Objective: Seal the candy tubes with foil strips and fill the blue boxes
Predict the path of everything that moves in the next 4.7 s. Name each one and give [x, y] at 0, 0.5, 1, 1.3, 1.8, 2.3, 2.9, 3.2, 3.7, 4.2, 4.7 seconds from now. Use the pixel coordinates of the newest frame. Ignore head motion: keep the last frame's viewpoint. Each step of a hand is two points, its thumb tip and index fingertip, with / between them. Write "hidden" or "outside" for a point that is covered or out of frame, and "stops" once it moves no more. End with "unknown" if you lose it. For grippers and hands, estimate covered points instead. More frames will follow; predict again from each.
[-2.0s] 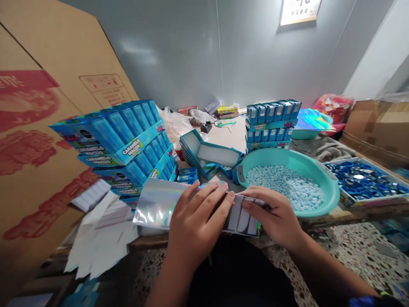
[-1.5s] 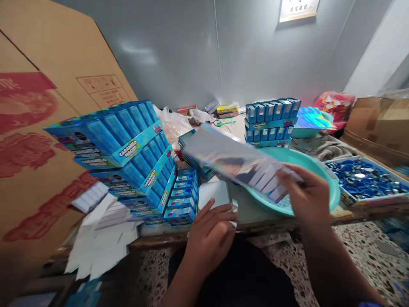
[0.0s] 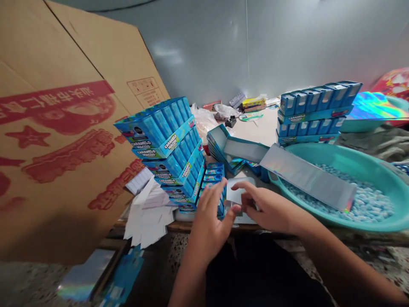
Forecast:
small silver foil strip: [229, 203] [233, 192] [233, 195] [233, 205] [231, 211] [231, 217] [230, 216] [222, 188] [219, 177] [223, 175] [220, 179]
left hand: [234, 206]/[226, 183] [232, 192]/[232, 194] [232, 191]/[229, 182] [228, 196]/[228, 196] [226, 199]/[228, 195] [223, 207]/[227, 211] [220, 207]/[225, 209] [217, 177]/[217, 178] [214, 173]/[211, 169] [218, 172]/[215, 172] [215, 176]/[213, 172]
right hand: [242, 206]/[231, 194] [239, 194]/[234, 188] [234, 205]/[234, 209] [231, 214]/[230, 209] [231, 221]/[231, 210] [237, 226]/[241, 219] [239, 224]/[239, 221] [231, 193]/[227, 190] [222, 178]/[224, 183] [227, 173]/[225, 172] [223, 178]/[222, 172]

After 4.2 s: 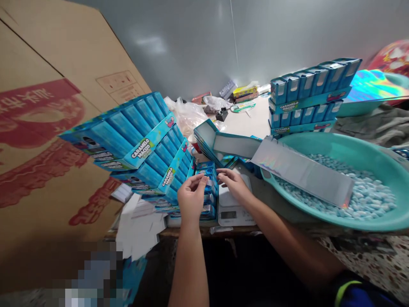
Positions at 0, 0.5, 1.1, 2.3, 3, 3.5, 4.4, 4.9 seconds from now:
holographic foil sticker sheet: [302, 171] [302, 171] [302, 171] [282, 148] [229, 214] [234, 211] [235, 205] [243, 161]
small silver foil strip: [212, 179] [208, 183] [207, 187] [202, 180] stops
left hand: [206, 176]/[204, 175] [204, 179]/[202, 175] [201, 184]/[201, 175] [206, 190]/[209, 189] [230, 204]/[233, 198] [232, 205]/[238, 196] [232, 208]/[244, 196] [243, 218]/[247, 220]
right hand: [216, 175]/[215, 173] [212, 182]/[211, 174] [213, 186]/[212, 172] [310, 165]/[307, 154] [242, 198]/[243, 206] [244, 193]/[247, 203] [246, 192]/[252, 203] [275, 147]/[274, 156]

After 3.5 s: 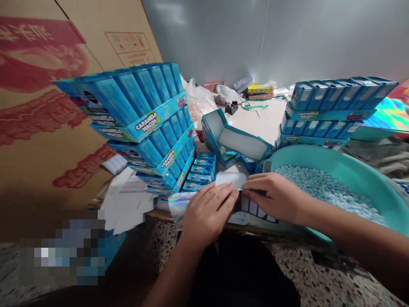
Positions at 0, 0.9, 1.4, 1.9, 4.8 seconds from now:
holographic foil sticker sheet: [230, 207] [235, 202] [258, 160] [320, 181] hidden
small silver foil strip: hidden hidden [247, 194] [215, 193] [194, 254]
left hand: [229, 201]/[239, 193] [228, 204]/[244, 195] [240, 216]/[245, 220] [205, 193]/[197, 194] [190, 256]/[197, 238]
right hand: [244, 192]/[245, 202] [249, 192]/[251, 204] [292, 153]/[287, 161] [339, 178]/[338, 177] unknown

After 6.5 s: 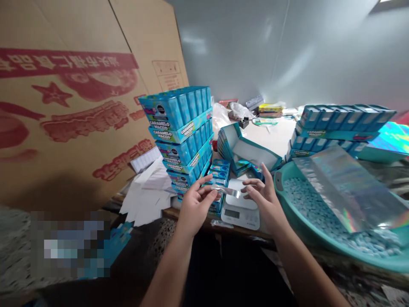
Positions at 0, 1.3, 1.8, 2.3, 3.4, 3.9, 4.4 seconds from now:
small silver foil strip: [229, 191] hidden hidden [239, 163] [241, 161] [240, 164] [240, 168]

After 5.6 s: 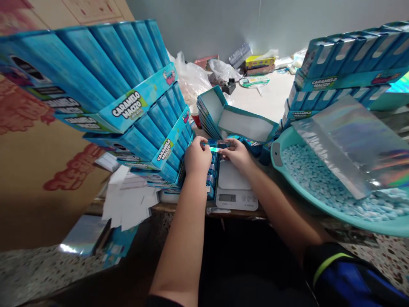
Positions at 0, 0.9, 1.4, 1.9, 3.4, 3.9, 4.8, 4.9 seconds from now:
left hand: [206, 146]/[207, 142] [205, 154]/[208, 150] [225, 154]/[212, 133] [220, 150]/[225, 144] [212, 139]/[210, 138] [214, 142]/[213, 139] [216, 139]/[213, 135] [212, 136]/[210, 132]

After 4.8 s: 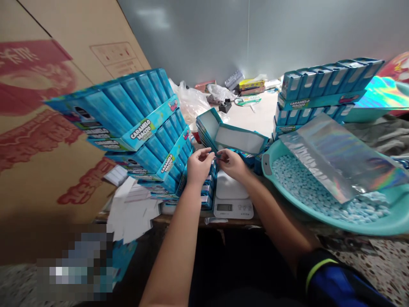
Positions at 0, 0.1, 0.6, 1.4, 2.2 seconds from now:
left hand: [214, 153]/[212, 150] [211, 151]/[209, 147] [204, 150]/[207, 147] [206, 147]/[207, 144] [214, 153]/[210, 145]
right hand: [217, 161]/[216, 158] [217, 160]/[219, 160] [215, 151]/[216, 151] [216, 150]/[217, 150] [215, 155]/[211, 154]

